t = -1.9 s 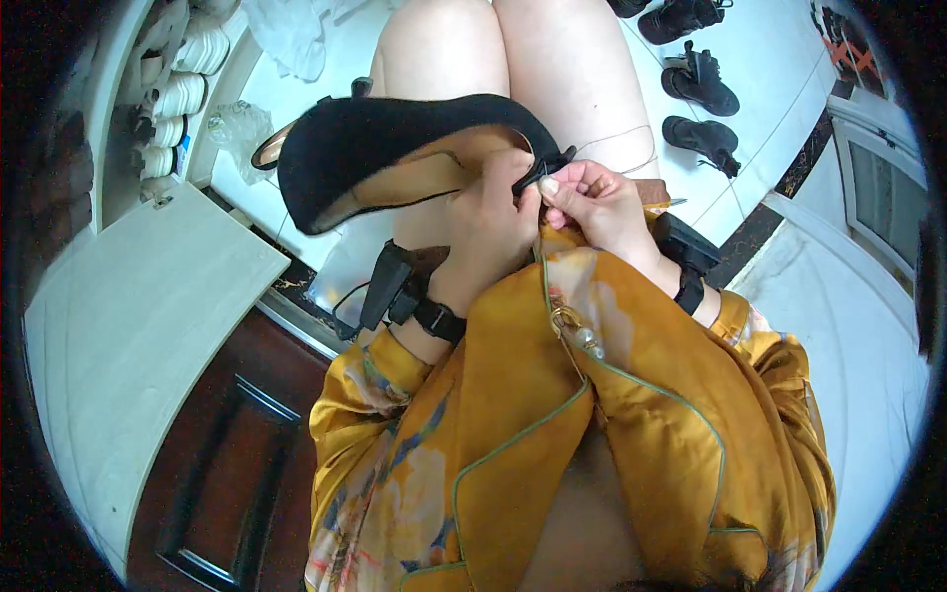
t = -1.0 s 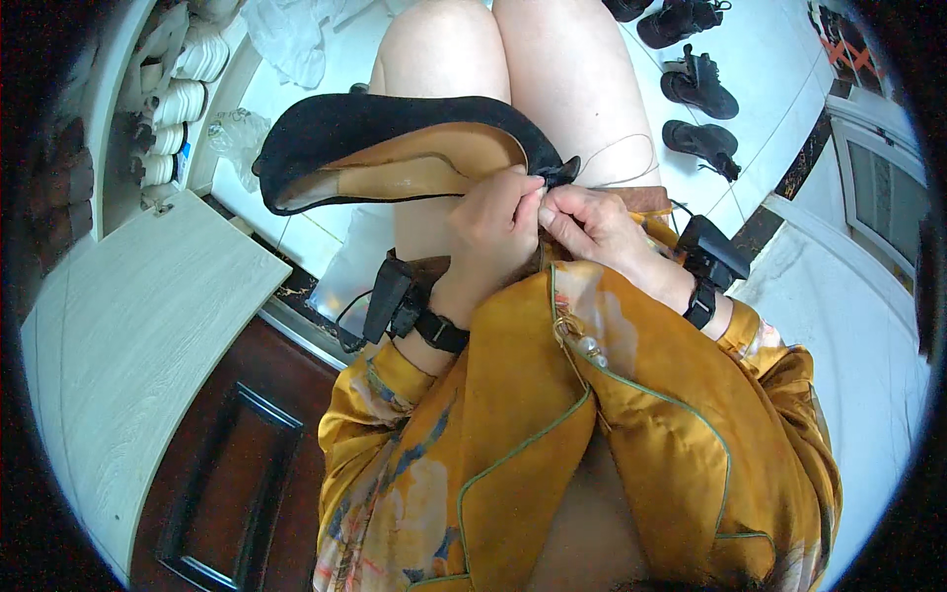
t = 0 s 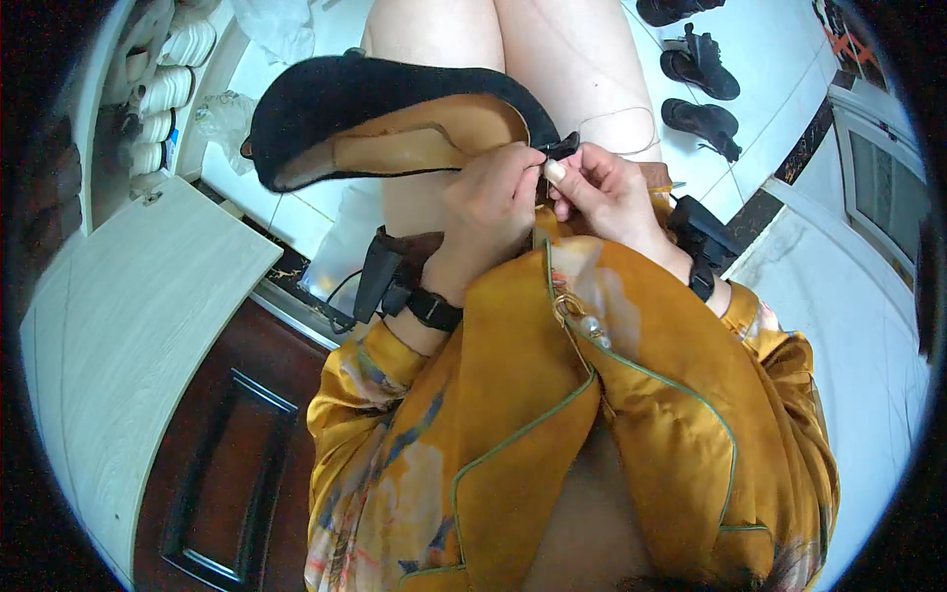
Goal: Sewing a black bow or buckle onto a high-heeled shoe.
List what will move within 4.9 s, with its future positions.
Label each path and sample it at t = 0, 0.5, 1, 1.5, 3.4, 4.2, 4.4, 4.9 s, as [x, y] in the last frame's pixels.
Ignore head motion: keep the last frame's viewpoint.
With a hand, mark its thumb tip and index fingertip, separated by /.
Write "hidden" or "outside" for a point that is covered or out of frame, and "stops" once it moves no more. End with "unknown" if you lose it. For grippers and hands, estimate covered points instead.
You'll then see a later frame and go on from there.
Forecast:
black high-heeled shoe with bow: [404, 121] [395, 124] [401, 107] [400, 107] [374, 121] [359, 105] [361, 105] [399, 91]
sewing needle with dark thread: [545, 161] [545, 168] [547, 168] [549, 146] outside [525, 80] [558, 32] hidden
left hand: [531, 169]/[535, 161] [529, 163]/[532, 154] [537, 165]/[539, 152] [531, 168]/[534, 159] [523, 147]/[473, 102] [522, 122]/[463, 83] [522, 132]/[467, 90] [537, 152]/[511, 115]
right hand: [548, 169]/[550, 180] [542, 190]/[543, 195] [544, 180]/[549, 178] [598, 120]/[611, 113] outside [552, 96]/[552, 88] [575, 40]/[576, 25] unknown

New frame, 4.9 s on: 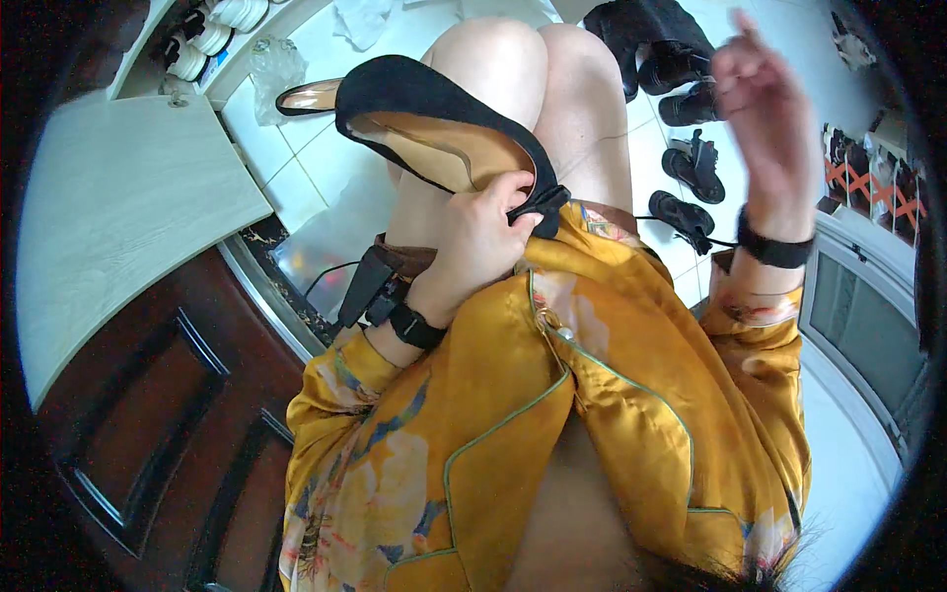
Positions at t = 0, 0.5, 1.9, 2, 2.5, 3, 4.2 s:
black high-heeled shoe with bow: [447, 133] [434, 142] [432, 151] [437, 143] [442, 148] [400, 187] [409, 163]
dark red-brown panelled door: [172, 429] [172, 429] [238, 577] [234, 572] [231, 548] [206, 519] [170, 529]
left hand: [529, 216]/[519, 182] [528, 217]/[518, 195] [219, 497]/[227, 539] [211, 488]/[217, 530] [212, 497]/[215, 533] [179, 477]/[188, 515] [192, 483]/[205, 513]
right hand: [754, 46]/[721, 25] [760, 72]/[760, 57] [516, 187]/[493, 185] [519, 187]/[494, 185] [509, 191]/[491, 194] [464, 246]/[449, 239] [500, 203]/[478, 203]

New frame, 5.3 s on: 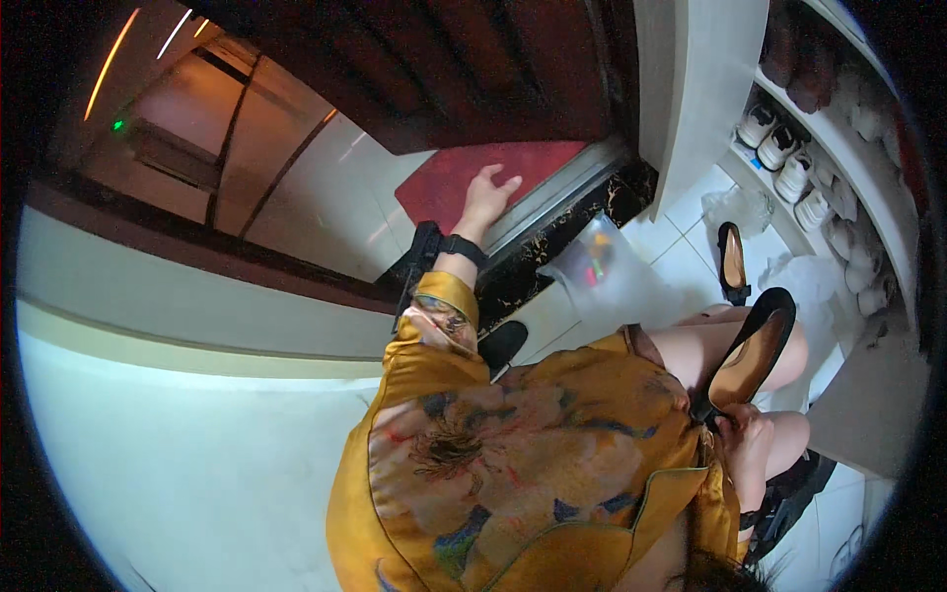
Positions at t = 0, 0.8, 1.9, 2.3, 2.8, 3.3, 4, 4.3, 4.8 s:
black high-heeled shoe with bow: [747, 358] [749, 364] [740, 329] [723, 302] [727, 258] [725, 249] [744, 236] [773, 248] [783, 272]
dark red-brown panelled door: [451, 62] [451, 62] [451, 62] [451, 62] [451, 62] outside [470, 58] [470, 58] [502, 73]
left hand: [515, 178]/[495, 167] [586, 223]/[575, 204] [439, 127]/[423, 117] [390, 78]/[364, 69] outside outside [402, 73]/[414, 83] [476, 147]/[486, 155] [505, 131]/[518, 122]
right hand: [727, 421]/[732, 412] [725, 423]/[728, 413] [729, 390]/[739, 393] [722, 365]/[730, 359] [731, 328]/[733, 324] [730, 306]/[731, 309] [747, 298]/[749, 292] [766, 302]/[768, 296] [767, 299]/[771, 295]

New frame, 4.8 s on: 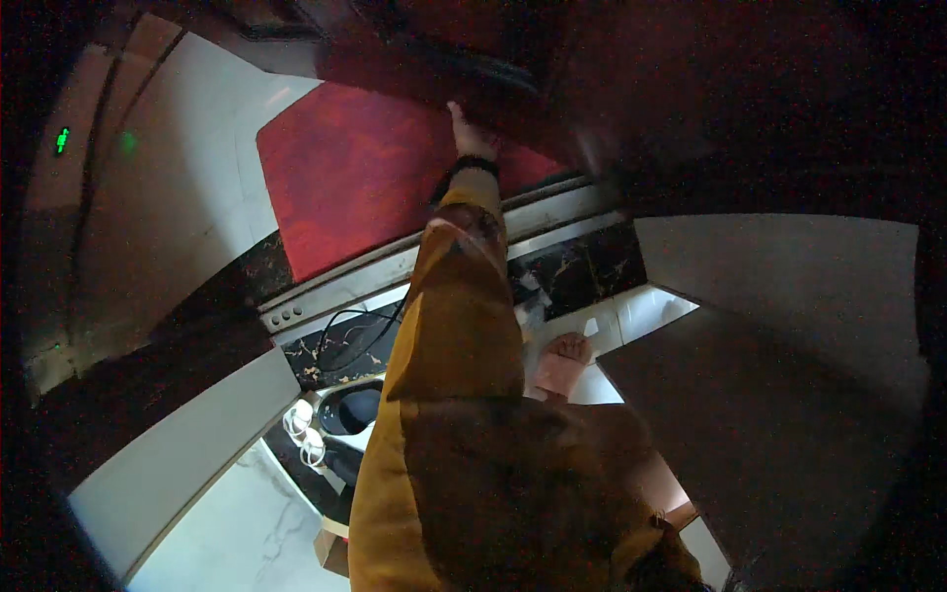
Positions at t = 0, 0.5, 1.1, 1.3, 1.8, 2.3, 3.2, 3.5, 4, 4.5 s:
black high-heeled shoe with bow: [681, 517] hidden hidden hidden [675, 479] [677, 475] [680, 467] [667, 457] [669, 465] [665, 477]
dark red-brown panelled door: [488, 52] [491, 74] [438, 90] [389, 110] [320, 349] stops
left hand: [448, 97]/[479, 83] [442, 99]/[478, 85] [422, 115]/[455, 92] [323, 92]/[334, 98] [207, 88]/[203, 112] unknown
right hand: [650, 531]/[656, 527] [649, 530]/[657, 525] [651, 529]/[659, 523] [648, 527]/[657, 521] [646, 525]/[649, 507] [665, 497]/[665, 483] [673, 485]/[669, 484] [665, 472]/[661, 478] [662, 477]/[661, 483] [665, 488]/[660, 487]

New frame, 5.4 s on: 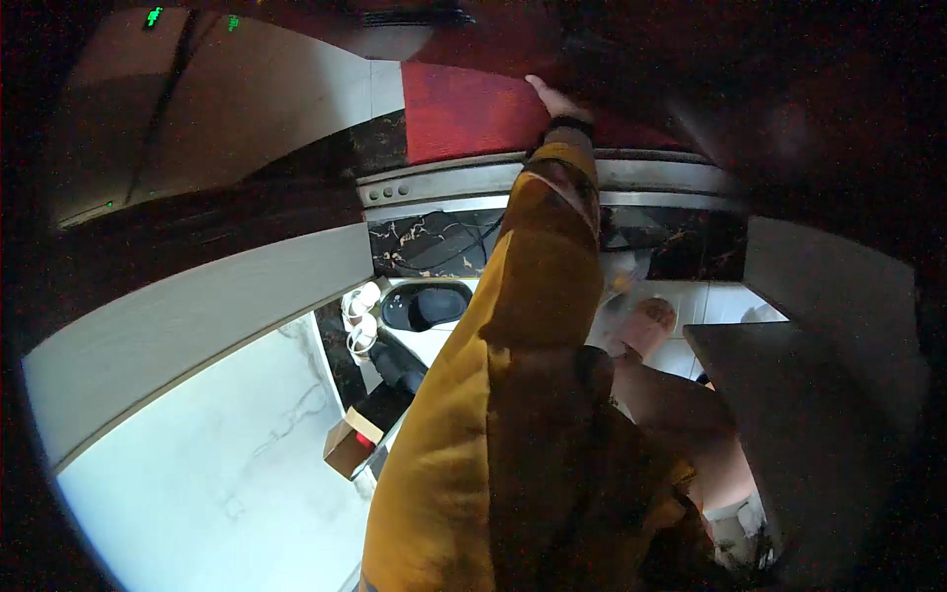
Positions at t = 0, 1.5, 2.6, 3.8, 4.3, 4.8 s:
black high-heeled shoe with bow: hidden [697, 512] [621, 573] [648, 577] [642, 554] [609, 557]
dark red-brown panelled door: [577, 44] [518, 67] outside stops
left hand: [524, 73]/[553, 56] [512, 93]/[547, 70] [549, 125]/[563, 120] [623, 487]/[629, 470] [611, 538]/[630, 529] [586, 544]/[612, 546]
right hand: [693, 518]/[687, 518] [678, 534]/[668, 533] [609, 586]/[607, 579] [630, 582]/[635, 577] [609, 550]/[615, 548] [573, 550]/[586, 550]

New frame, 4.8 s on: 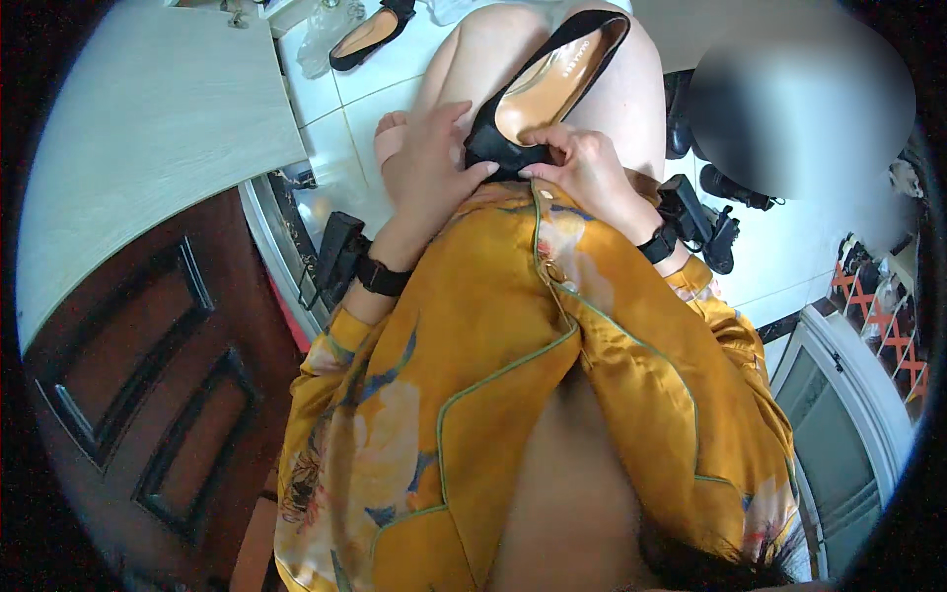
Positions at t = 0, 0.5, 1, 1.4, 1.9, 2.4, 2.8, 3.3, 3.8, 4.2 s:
black high-heeled shoe with bow: [547, 89] [533, 83] [510, 88] [508, 92] [471, 61] [490, 49] [513, 60] [512, 77] [520, 91] [539, 102]
sewing needle with dark thread: hidden [697, 137] [622, 134] [563, 137] [546, 116] [528, 120] [530, 138] [536, 156] [551, 173] [567, 182]
left hand: [486, 157]/[473, 112] [483, 161]/[492, 134] [497, 171]/[496, 146] [504, 166]/[497, 146] [472, 129]/[466, 119] [491, 140]/[478, 125] [495, 148]/[496, 138] [506, 162]/[504, 151] [533, 178]/[524, 168] [541, 184]/[531, 170]
right hand: [528, 167]/[530, 141] [733, 114]/[719, 76] [834, 113]/[836, 90] [586, 143]/[582, 137] [564, 119]/[558, 111] [565, 123]/[554, 110] [571, 140]/[559, 131] [572, 154]/[560, 145] [573, 180]/[565, 172] [583, 181]/[577, 174]

